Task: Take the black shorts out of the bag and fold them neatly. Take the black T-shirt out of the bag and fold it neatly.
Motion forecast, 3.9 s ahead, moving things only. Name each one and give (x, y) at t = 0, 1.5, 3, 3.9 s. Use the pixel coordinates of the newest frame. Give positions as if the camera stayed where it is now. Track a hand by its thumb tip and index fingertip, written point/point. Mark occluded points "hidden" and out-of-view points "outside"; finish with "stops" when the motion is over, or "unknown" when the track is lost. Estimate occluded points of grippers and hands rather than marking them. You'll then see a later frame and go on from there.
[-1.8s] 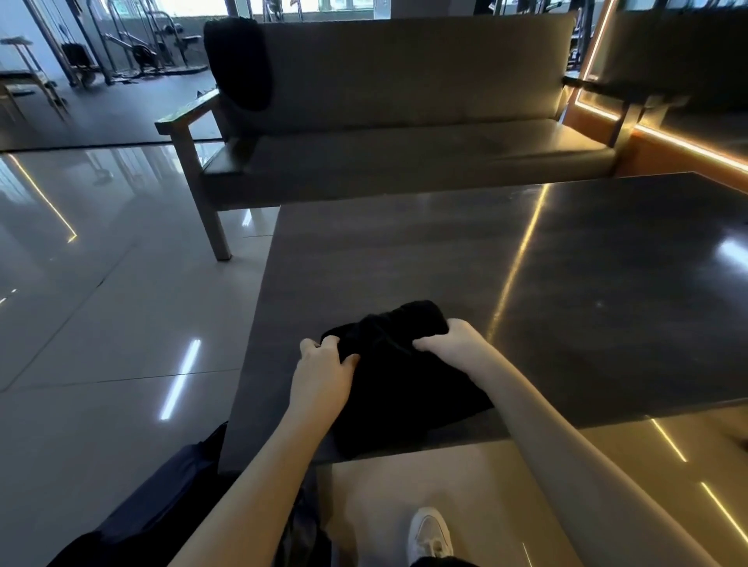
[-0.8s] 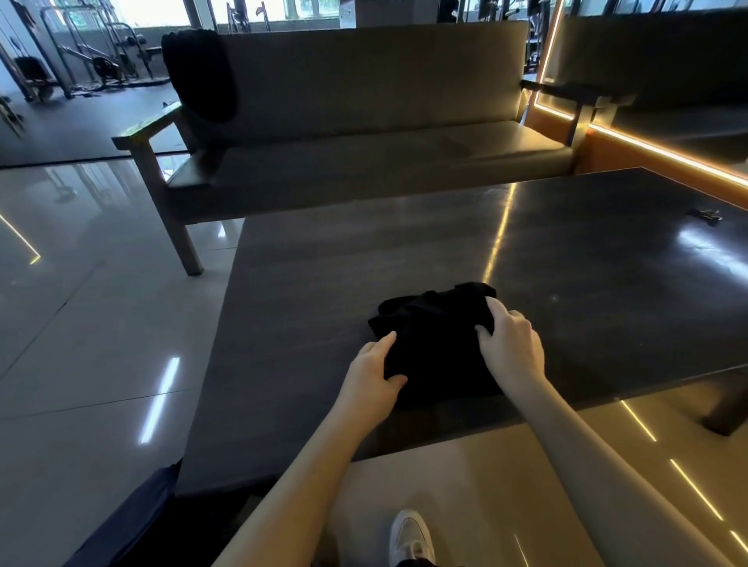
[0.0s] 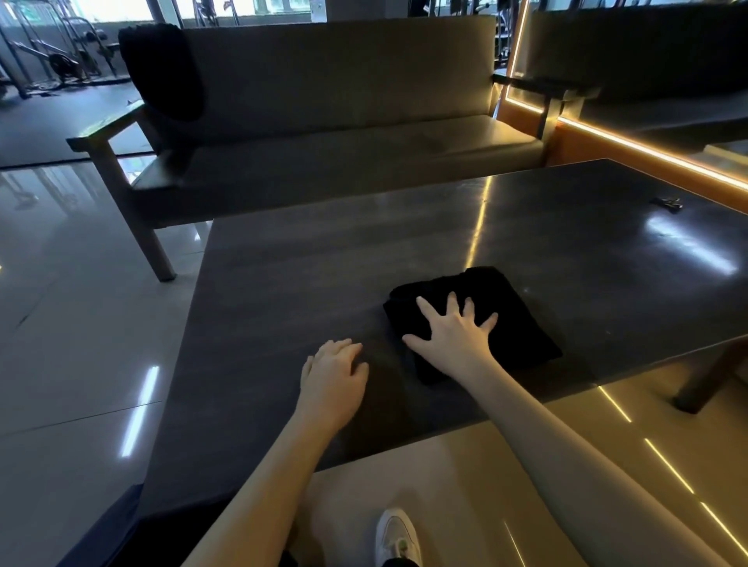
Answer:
black shorts: (477, 320) (437, 537) stops
left hand: (364, 357)/(359, 331) (368, 383)/(346, 347) outside outside
right hand: (406, 332)/(423, 291) (435, 321)/(445, 294) outside outside

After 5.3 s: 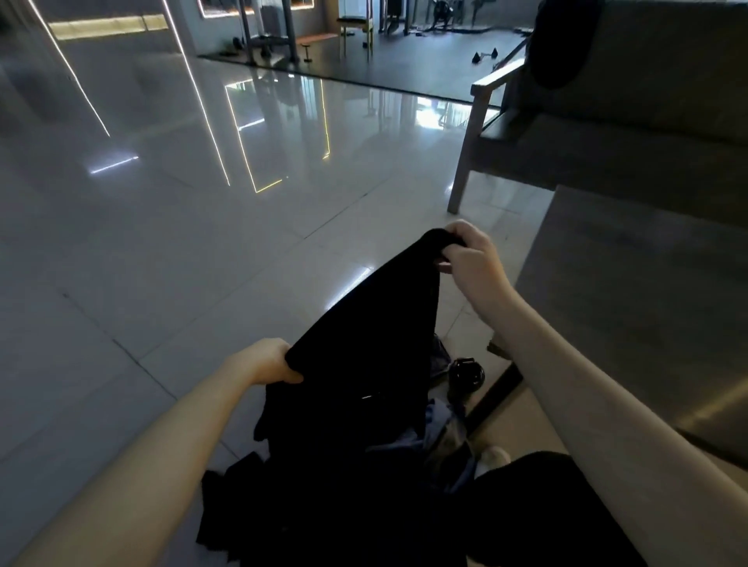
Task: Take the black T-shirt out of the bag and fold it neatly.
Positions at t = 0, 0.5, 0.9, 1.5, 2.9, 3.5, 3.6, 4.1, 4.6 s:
black T-shirt with white sleeve stripes: (362, 368) (425, 349) (550, 300) outside (704, 372) outside outside outside outside
left hand: (300, 378)/(289, 378) (393, 268)/(393, 273) (486, 224)/(470, 229) (616, 191)/(608, 202) (631, 311)/(637, 307) (698, 376)/(688, 371) (654, 387)/(652, 374) (688, 270)/(660, 274) (699, 150)/(684, 155)
right hand: (444, 257)/(434, 248) (444, 269)/(448, 234) (597, 187)/(590, 203) outside (655, 319)/(636, 308) outside outside outside outside

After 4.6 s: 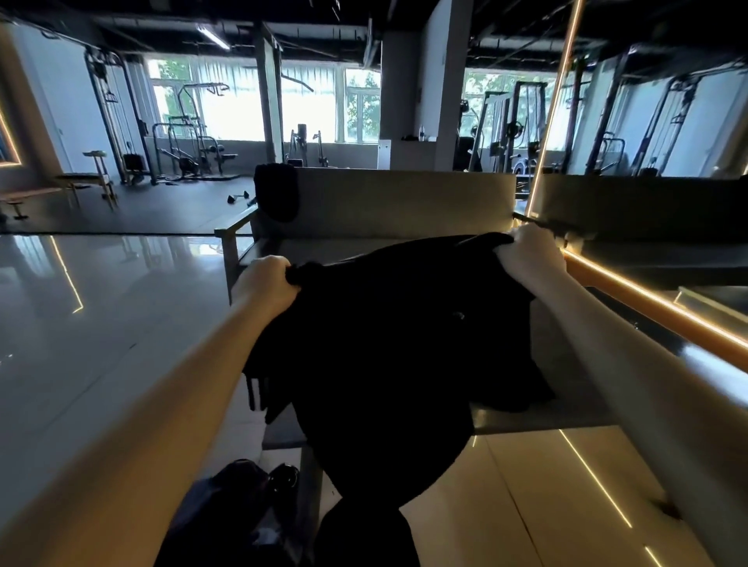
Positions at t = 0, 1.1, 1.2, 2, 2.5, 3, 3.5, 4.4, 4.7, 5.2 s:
black T-shirt with white sleeve stripes: (392, 357) (398, 348) (398, 350) (385, 370) (378, 383) (380, 389) (375, 396) stops
left hand: (295, 281)/(292, 284) (317, 264)/(328, 264) (320, 270)/(327, 272) (322, 299)/(313, 294) (335, 333)/(329, 325) (342, 353)/(339, 343) (312, 392)/(306, 379) (314, 434)/(305, 434) (295, 409)/(294, 417) (283, 393)/(281, 402)
right hand: (502, 246)/(499, 258) (498, 265)/(491, 252) (492, 271)/(485, 255) (434, 298)/(438, 288) (414, 334)/(420, 326) (421, 351)/(426, 340) (434, 384)/(437, 378) (457, 419)/(465, 421) (469, 404)/(476, 421) (469, 400)/(470, 418)

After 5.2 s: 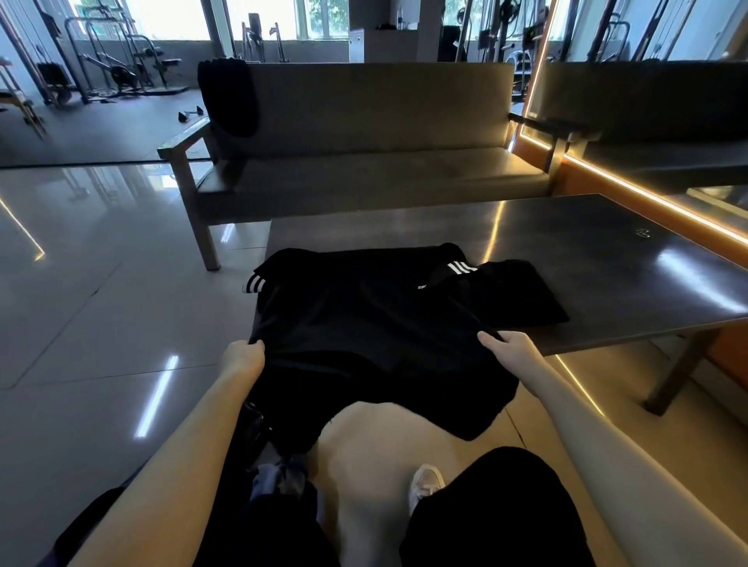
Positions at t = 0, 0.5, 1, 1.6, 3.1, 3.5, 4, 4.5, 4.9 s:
black T-shirt with white sleeve stripes: (372, 337) (374, 350) (367, 321) (367, 325) (364, 313) stops
left hand: (258, 342)/(258, 351) (257, 341)/(256, 350) (254, 311)/(257, 309) (291, 347)/(258, 337) (222, 308)/(233, 314) (235, 292)/(246, 311) (258, 285)/(264, 299) (269, 309)/(263, 310) (274, 326)/(252, 327)
right hand: (478, 334)/(479, 352) (471, 359)/(475, 358) (468, 291)/(471, 285) (452, 321)/(467, 306) (502, 273)/(494, 287) (475, 276)/(471, 293) (451, 271)/(449, 287) (420, 311)/(449, 284) (428, 328)/(456, 304)

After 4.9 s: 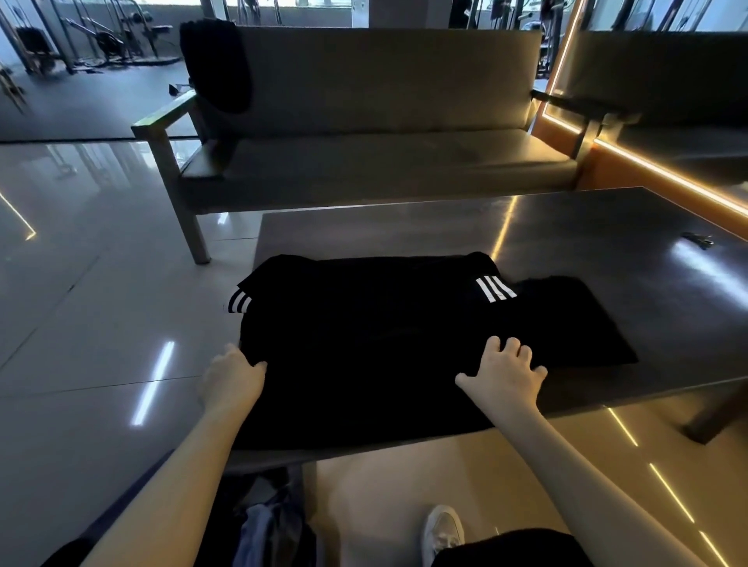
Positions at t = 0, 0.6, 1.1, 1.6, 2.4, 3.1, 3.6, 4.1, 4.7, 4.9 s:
black T-shirt with white sleeve stripes: (369, 351) (377, 354) (391, 359) (393, 358) (384, 358) (390, 355) (380, 357) (381, 362) (364, 362) (365, 361)
left hand: (261, 360)/(234, 361) (236, 426)/(217, 444) (212, 439)/(199, 459) (288, 384)/(281, 363) (446, 337)/(454, 323) (462, 293)/(467, 292) (436, 293)/(430, 287) (441, 311)/(431, 288) (422, 359)/(420, 334) (449, 366)/(454, 338)
right hand: (459, 369)/(493, 337) (507, 405)/(512, 404) (584, 379)/(584, 388) (530, 320)/(530, 310) (554, 245)/(550, 232) (495, 235)/(483, 203) (469, 299)/(453, 292) (480, 320)/(473, 304) (478, 363)/(484, 347) (488, 378)/(491, 360)

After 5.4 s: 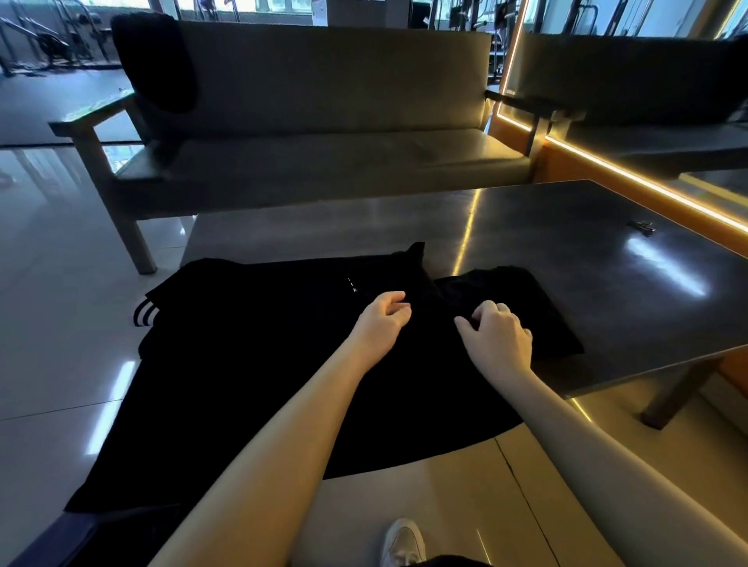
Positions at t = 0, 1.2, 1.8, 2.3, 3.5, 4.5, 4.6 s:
black T-shirt with white sleeve stripes: (298, 368) (314, 371) (308, 375) stops
left hand: (409, 309)/(407, 295) (169, 326)/(154, 319) (143, 305)/(152, 301) (118, 282)/(90, 298) (187, 350)/(184, 344) (183, 327)/(172, 318) (174, 319)/(170, 331)
right hand: (461, 314)/(474, 314) (270, 341)/(276, 316) (251, 330)/(258, 312) (253, 334)/(257, 313) (226, 289)/(237, 292) (211, 287)/(234, 288) (198, 283)/(220, 284)

